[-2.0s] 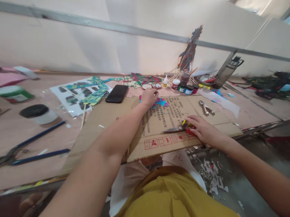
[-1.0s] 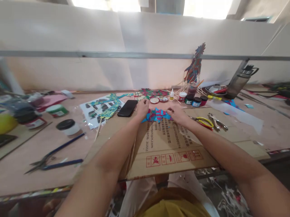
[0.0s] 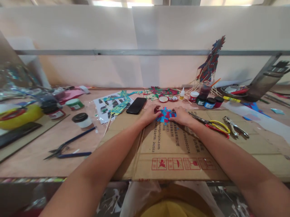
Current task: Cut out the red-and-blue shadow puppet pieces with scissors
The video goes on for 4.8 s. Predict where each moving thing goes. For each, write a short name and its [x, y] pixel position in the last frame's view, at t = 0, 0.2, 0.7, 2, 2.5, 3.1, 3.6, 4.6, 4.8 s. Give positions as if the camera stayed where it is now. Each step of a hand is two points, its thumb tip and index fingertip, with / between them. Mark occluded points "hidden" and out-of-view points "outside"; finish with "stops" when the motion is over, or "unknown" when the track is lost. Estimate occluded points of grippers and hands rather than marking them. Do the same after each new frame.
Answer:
bunch of red-and-blue puppet pieces: [166, 115] [166, 118] [173, 110] [155, 110] [160, 110] [153, 108] [152, 108] [161, 106] [164, 110]
left hand: [161, 113]/[161, 109] [161, 110]/[161, 108] [163, 105]/[163, 107] [151, 102]/[149, 100] [158, 103]/[158, 102] [150, 100]/[148, 101] [152, 102]/[150, 100] [157, 103]/[155, 101] [162, 103]/[162, 103]
right hand: [169, 120]/[171, 115] [169, 122]/[172, 117] [178, 112]/[177, 106] unknown

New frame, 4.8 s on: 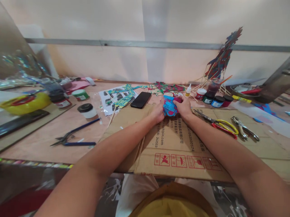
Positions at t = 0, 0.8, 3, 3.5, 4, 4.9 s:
red-and-yellow handled scissors: [219, 124] [215, 122] [247, 126] stops
bunch of red-and-blue puppet pieces: [170, 106] [167, 107] [194, 112] [208, 122] [205, 124] [205, 124]
translucent plastic sheet: [269, 121] [269, 121] hidden hidden outside outside
left hand: [167, 98]/[168, 99] [168, 105]/[167, 101] [198, 110]/[194, 105] [214, 120]/[208, 116] [211, 122]/[206, 118] [210, 121]/[205, 119]
right hand: [172, 102]/[173, 100] [213, 130]/[213, 125] unknown

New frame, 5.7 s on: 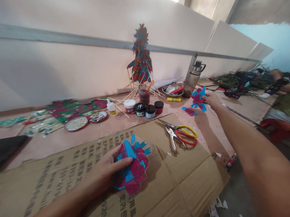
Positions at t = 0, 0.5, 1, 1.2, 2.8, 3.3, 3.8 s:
large red-and-blue puppet piece: [195, 102] [200, 100] [199, 101] [200, 103] [198, 109] stops

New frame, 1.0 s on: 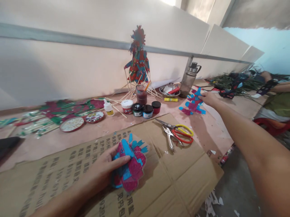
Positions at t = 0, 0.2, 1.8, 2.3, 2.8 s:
large red-and-blue puppet piece: [195, 101] [195, 102] [194, 109] stops

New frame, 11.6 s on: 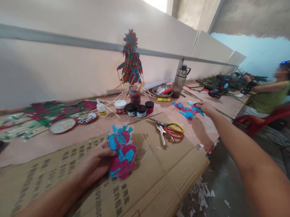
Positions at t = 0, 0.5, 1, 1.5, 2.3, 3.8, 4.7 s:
large red-and-blue puppet piece: [190, 112] [189, 112] [190, 112] [189, 113] [186, 115] [185, 120] [185, 120]
left hand: [118, 154]/[121, 136] [120, 154]/[122, 139] [122, 153]/[122, 139] [121, 154]/[123, 138] [122, 153]/[121, 141] stops
right hand: [192, 106]/[190, 106] [190, 110]/[189, 109] [193, 111]/[191, 109] [189, 109]/[189, 109] [188, 113]/[191, 109] [189, 107]/[190, 106] [190, 108]/[191, 109]

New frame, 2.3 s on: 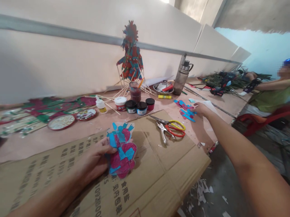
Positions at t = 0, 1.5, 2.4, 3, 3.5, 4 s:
small red-and-blue puppet piece: hidden hidden [193, 103] [186, 104] hidden hidden
right hand: [189, 111]/[193, 106] [191, 105]/[192, 104] [192, 106]/[193, 106] [186, 108]/[189, 108] [193, 104]/[193, 107] [188, 106]/[188, 109]

